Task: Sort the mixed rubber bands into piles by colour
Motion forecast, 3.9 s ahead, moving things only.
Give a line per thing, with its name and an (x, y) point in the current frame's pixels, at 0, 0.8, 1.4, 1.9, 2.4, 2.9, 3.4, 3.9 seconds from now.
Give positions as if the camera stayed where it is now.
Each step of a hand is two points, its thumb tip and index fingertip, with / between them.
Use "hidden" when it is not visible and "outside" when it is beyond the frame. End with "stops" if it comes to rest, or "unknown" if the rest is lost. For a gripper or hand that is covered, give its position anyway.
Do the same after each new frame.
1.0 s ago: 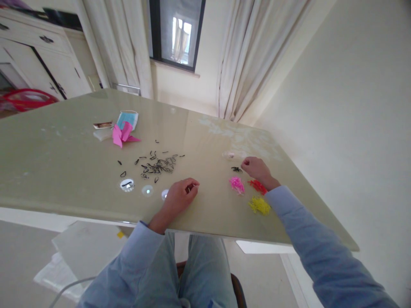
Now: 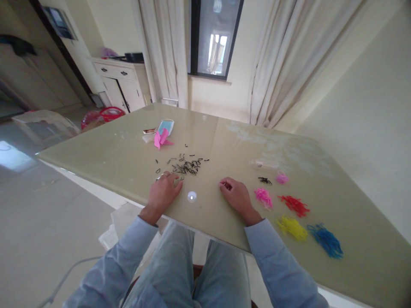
black rubber band: (182, 179) (215, 180) (272, 177) (267, 177) (266, 179) hidden hidden hidden
left hand: (181, 180)/(178, 179) (211, 181)/(208, 188) (270, 177)/(269, 180) (264, 176)/(261, 181) (263, 173)/(261, 179) (226, 175)/(228, 178) (220, 198)/(221, 199) (221, 197)/(220, 198)

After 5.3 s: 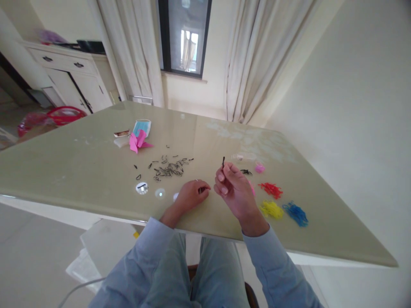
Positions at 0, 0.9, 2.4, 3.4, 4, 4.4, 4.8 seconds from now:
black rubber band: (223, 163) (248, 169) (248, 166) (246, 170) hidden hidden hidden
right hand: (224, 167)/(225, 173) (252, 170)/(248, 173) (253, 167)/(250, 168) (249, 169)/(248, 170) (244, 173)/(245, 167) stops

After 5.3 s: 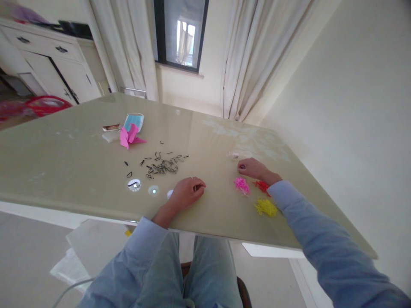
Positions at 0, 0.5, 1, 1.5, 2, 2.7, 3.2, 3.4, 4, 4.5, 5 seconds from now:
black rubber band: (133, 184) (133, 184) (133, 184) (129, 183) (125, 182) (211, 173) (242, 163) (247, 165) (243, 167) hidden hidden
left hand: (202, 188)/(205, 188) (202, 187)/(205, 188) (200, 183)/(203, 183) (150, 181)/(153, 177) (126, 182)/(129, 185) (210, 178)/(210, 180) (239, 163)/(237, 168) (245, 164)/(244, 169) (240, 166)/(239, 168) (211, 179)/(210, 182) (210, 177)/(211, 175)
right hand: (241, 169)/(239, 171) (245, 164)/(243, 166) (216, 189)/(213, 190) (213, 192)/(209, 191) (214, 191)/(210, 191) (213, 192)/(210, 191) (212, 193)/(212, 194) (213, 193)/(212, 195) (212, 193)/(212, 194) (215, 188)/(211, 187) (191, 157)/(187, 155)

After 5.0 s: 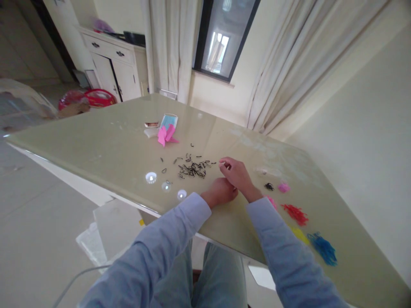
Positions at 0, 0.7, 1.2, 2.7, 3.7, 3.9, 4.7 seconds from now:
black rubber band: (214, 163) (213, 162) (229, 157) (277, 184) hidden hidden hidden
left hand: (235, 189)/(236, 186) (234, 191)/(234, 190) (235, 191)/(233, 192) (235, 188)/(237, 190) (235, 187)/(238, 189) (235, 191)/(236, 193) (171, 182)/(173, 182)
right hand: (222, 166)/(218, 162) (215, 163)/(215, 166) (228, 160)/(226, 161) (280, 186)/(278, 189) (232, 202)/(229, 204) (233, 204)/(229, 206) (232, 206)/(227, 205)

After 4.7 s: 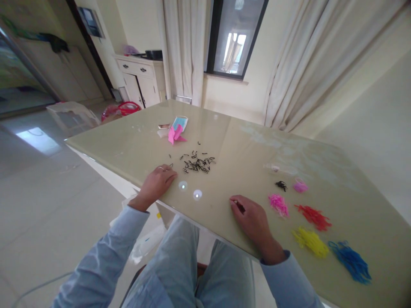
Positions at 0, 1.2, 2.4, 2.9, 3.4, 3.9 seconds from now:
thin black rubber band: (175, 175) (239, 180) (282, 181) (280, 182) (281, 184) hidden
left hand: (175, 175)/(178, 176) (237, 178)/(237, 176) (283, 182)/(283, 184) (276, 181)/(280, 182) (276, 181)/(277, 183) (277, 178)/(273, 183)

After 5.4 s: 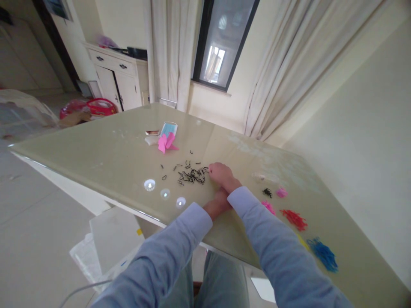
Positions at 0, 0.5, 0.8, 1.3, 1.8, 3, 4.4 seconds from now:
black rubber band: (208, 170) (214, 165) (239, 183) (274, 191) (279, 192) hidden hidden
right hand: (212, 171)/(210, 173) (216, 169)/(214, 172) (241, 186)/(238, 192) (275, 195)/(270, 200) (283, 196)/(276, 198) (255, 193)/(253, 195) (230, 197)/(232, 208)

